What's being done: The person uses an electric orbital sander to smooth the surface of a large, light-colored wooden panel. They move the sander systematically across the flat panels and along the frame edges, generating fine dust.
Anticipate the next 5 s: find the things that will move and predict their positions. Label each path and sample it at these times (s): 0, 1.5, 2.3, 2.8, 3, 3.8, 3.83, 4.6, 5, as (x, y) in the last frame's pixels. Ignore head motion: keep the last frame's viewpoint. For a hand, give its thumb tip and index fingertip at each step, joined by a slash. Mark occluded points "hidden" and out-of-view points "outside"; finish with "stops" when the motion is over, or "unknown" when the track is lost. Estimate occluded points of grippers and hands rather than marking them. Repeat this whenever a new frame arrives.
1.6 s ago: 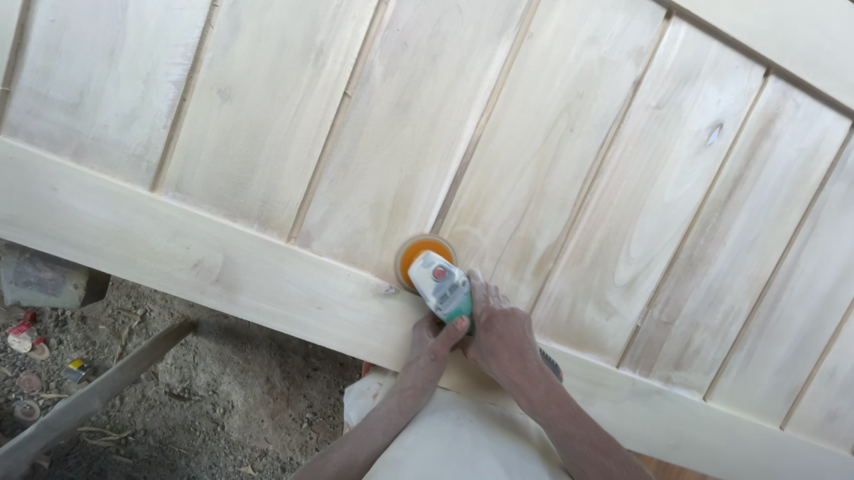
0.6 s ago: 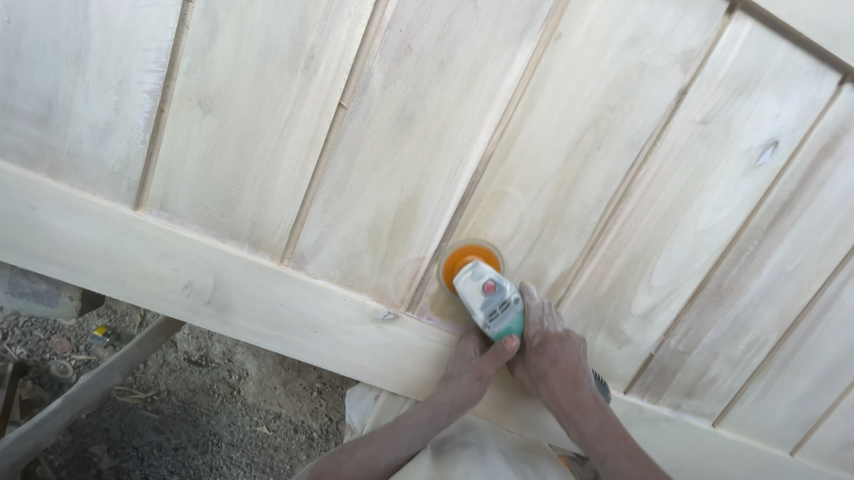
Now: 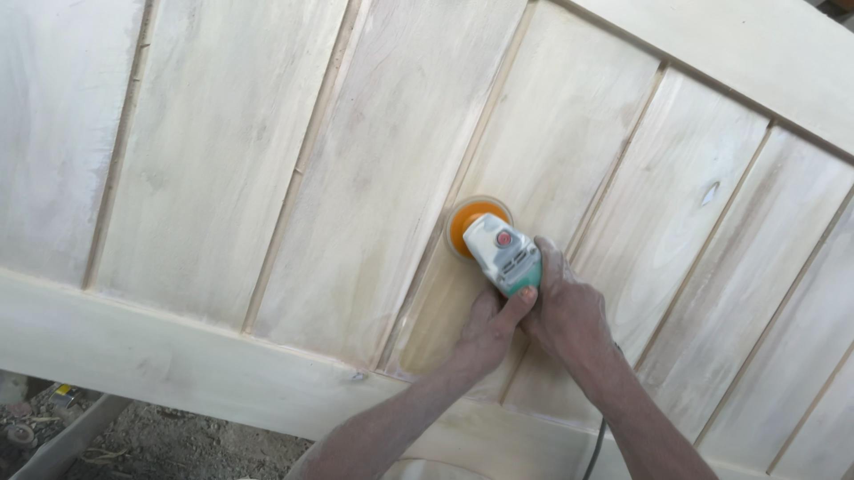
teal and silver electric sander with orange disc: (499, 248) (651, 56) outside (669, 42) (663, 47) (583, 36) (583, 31) (606, 5) (510, 29)
left hand: (531, 290)/(528, 271) (675, 83)/(628, 125) (609, 8)/(594, 34) (690, 69)/(648, 111) (683, 76)/(640, 114) (605, 65)/(587, 96) (604, 59)/(588, 91) (626, 31)/(599, 74) (526, 67)/(528, 83)
right hand: (519, 304)/(546, 236) (633, 115)/(697, 71) (563, 60)/(641, 8) (639, 102)/(709, 69) (632, 102)/(704, 70) (569, 113)/(634, 54) (569, 108)/(634, 51) (579, 81)/(657, 26) (513, 118)/(566, 39)

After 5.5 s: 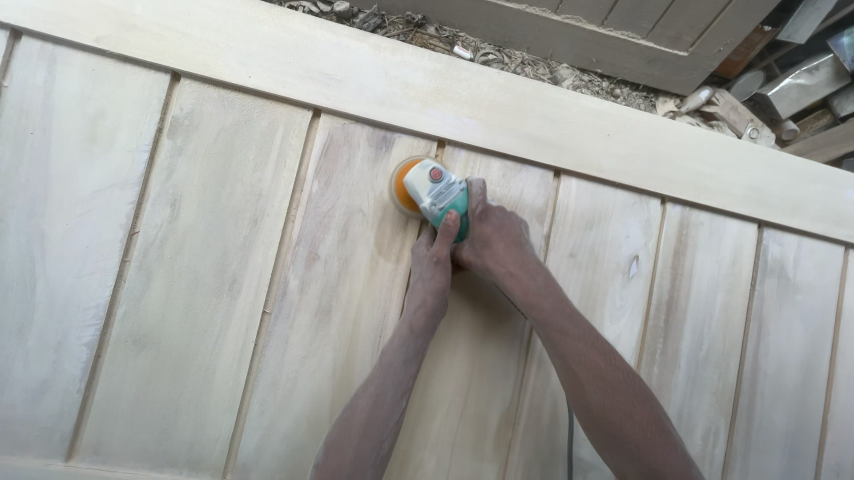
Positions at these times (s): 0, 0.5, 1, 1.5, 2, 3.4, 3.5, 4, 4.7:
teal and silver electric sander with orange disc: (432, 188) (526, 182) (523, 220) (571, 193) (565, 229) outside (510, 473) (537, 312) (506, 246)
left hand: (449, 214)/(453, 212) (544, 207)/(538, 227) (543, 252)/(538, 261) (594, 221)/(575, 244) (588, 263)/(573, 282) outside outside/(534, 475) (571, 351)/(571, 334) (534, 276)/(532, 269)
right hand: (451, 246)/(478, 185) (523, 234)/(568, 191) (525, 271)/(564, 226) (563, 243)/(614, 203) (561, 286)/(608, 234) outside/(542, 467) outside/(548, 448) (565, 372)/(580, 298) (536, 307)/(551, 237)

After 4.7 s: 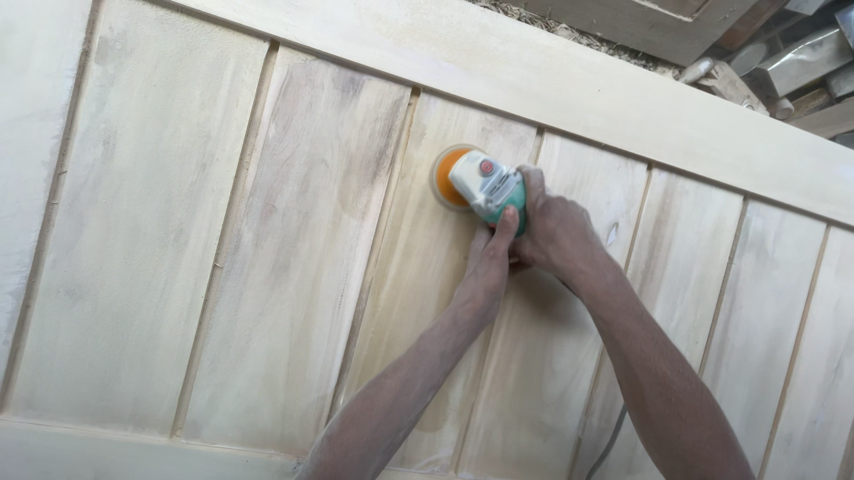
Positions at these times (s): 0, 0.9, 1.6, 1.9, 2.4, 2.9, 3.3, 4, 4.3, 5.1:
teal and silver electric sander with orange disc: (482, 181) (456, 166) (432, 224) (452, 145) (508, 198) (448, 392) outside (452, 311) (430, 398) (402, 477)
left hand: (507, 210)/(509, 208) (479, 195)/(487, 200) (456, 258)/(462, 253) (472, 173)/(483, 178) (531, 230)/(522, 233) (474, 436)/(486, 415) outside (470, 359)/(482, 348) (449, 451)/(461, 428) outside
right hand: (509, 246)/(530, 173) (484, 228)/(506, 154) (466, 278)/(480, 208) (473, 209)/(503, 140) (516, 261)/(556, 195) (480, 458)/(487, 367) outside/(460, 456) (458, 364)/(495, 305) (441, 449)/(469, 377) outside/(434, 455)

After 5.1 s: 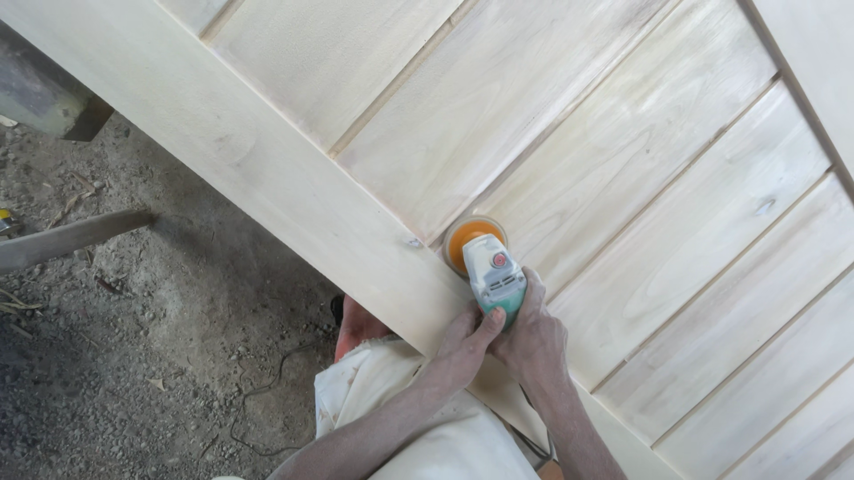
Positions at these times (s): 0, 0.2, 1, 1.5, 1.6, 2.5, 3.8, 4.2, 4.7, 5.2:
teal and silver electric sander with orange disc: (491, 269) (484, 263) (474, 261) (524, 314) (512, 304) (507, 298) (499, 298) (539, 325) (575, 269) (535, 305)
left hand: (499, 306)/(500, 294) (493, 301)/(494, 287) (487, 299)/(486, 279) (532, 352)/(526, 350) (523, 344)/(518, 341) (517, 339)/(517, 335) (519, 337)/(517, 321) (557, 371)/(551, 369) (596, 310)/(580, 300) (557, 346)/(545, 332)
right hand: (481, 320)/(530, 267) (476, 321)/(524, 260) (474, 327)/(519, 258) (507, 369)/(561, 316) (499, 365)/(552, 306) (494, 356)/(550, 301) (507, 360)/(543, 292) (528, 383)/(577, 327) (561, 325)/(616, 273) (535, 359)/(578, 304)

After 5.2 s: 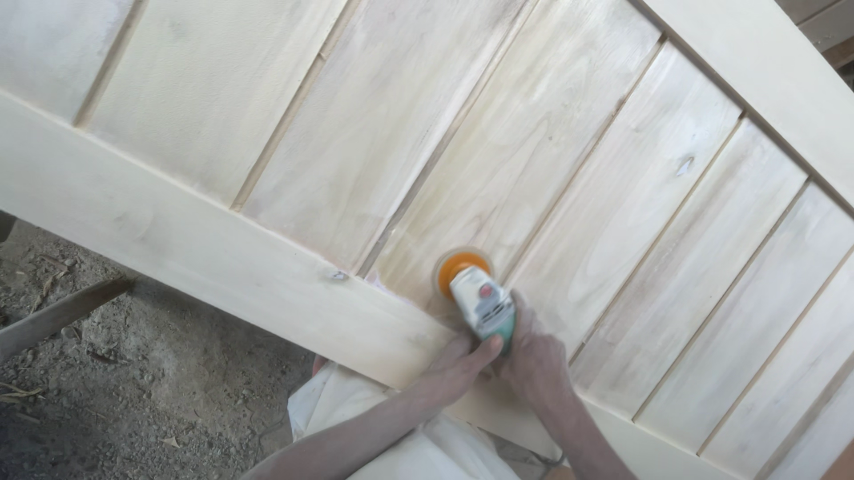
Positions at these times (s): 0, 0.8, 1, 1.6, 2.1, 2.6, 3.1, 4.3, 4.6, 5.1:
teal and silver electric sander with orange disc: (480, 299) (427, 303) (430, 278) (412, 297) (528, 151) (579, 114) (471, 292) (599, 109) (625, 55) (533, 182)
left hand: (500, 338)/(497, 323) (450, 337)/(457, 316) (444, 317)/(450, 305) (434, 332)/(441, 317) (551, 181)/(539, 193) (597, 139)/(575, 171) (492, 331)/(497, 329) (622, 134)/(605, 160) (653, 64)/(618, 92) (552, 215)/(545, 228)
right hand: (491, 352)/(523, 290) (461, 360)/(472, 284) (446, 347)/(472, 266) (444, 356)/(454, 277) (526, 208)/(579, 149) (565, 156)/(619, 121) (491, 342)/(517, 284) (592, 159)/(643, 112) (607, 112)/(668, 56) (530, 235)/(580, 184)

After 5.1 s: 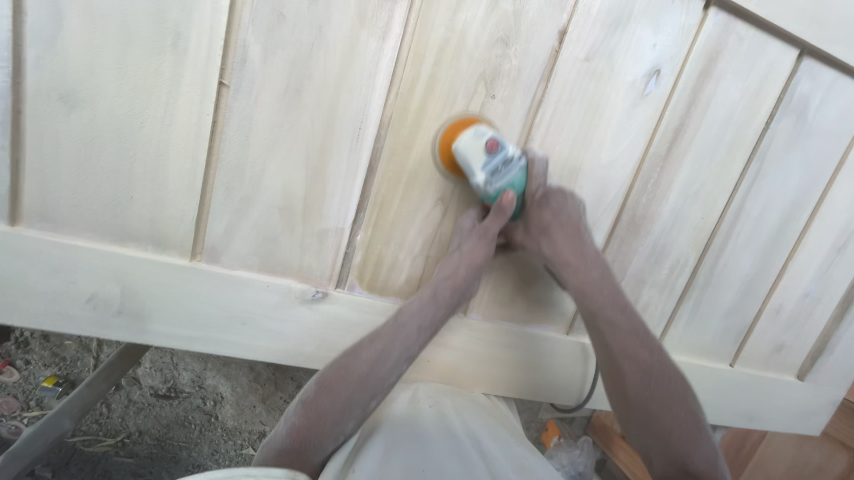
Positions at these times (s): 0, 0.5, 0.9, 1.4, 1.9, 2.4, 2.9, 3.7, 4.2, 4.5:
teal and silver electric sander with orange disc: (486, 159) (456, 281) (463, 296) (420, 279) (307, 246) (246, 221) (247, 190) (233, 212) (254, 133) (275, 70)
left hand: (508, 193)/(513, 203) (472, 325)/(481, 314) (476, 344)/(486, 337) (431, 324)/(444, 321) (315, 287)/(346, 281) (247, 259)/(289, 251) (255, 233)/(292, 232) (236, 243)/(276, 237) (263, 165)/(302, 174) (281, 94)/(321, 115)
right hand: (494, 215)/(537, 151) (464, 341)/(498, 273) (468, 357)/(503, 291) (428, 339)/(462, 271) (317, 317)/(348, 233) (273, 285)/(289, 203) (276, 262)/(295, 180) (269, 281)/(274, 190) (285, 208)/(298, 114) (294, 143)/(319, 52)

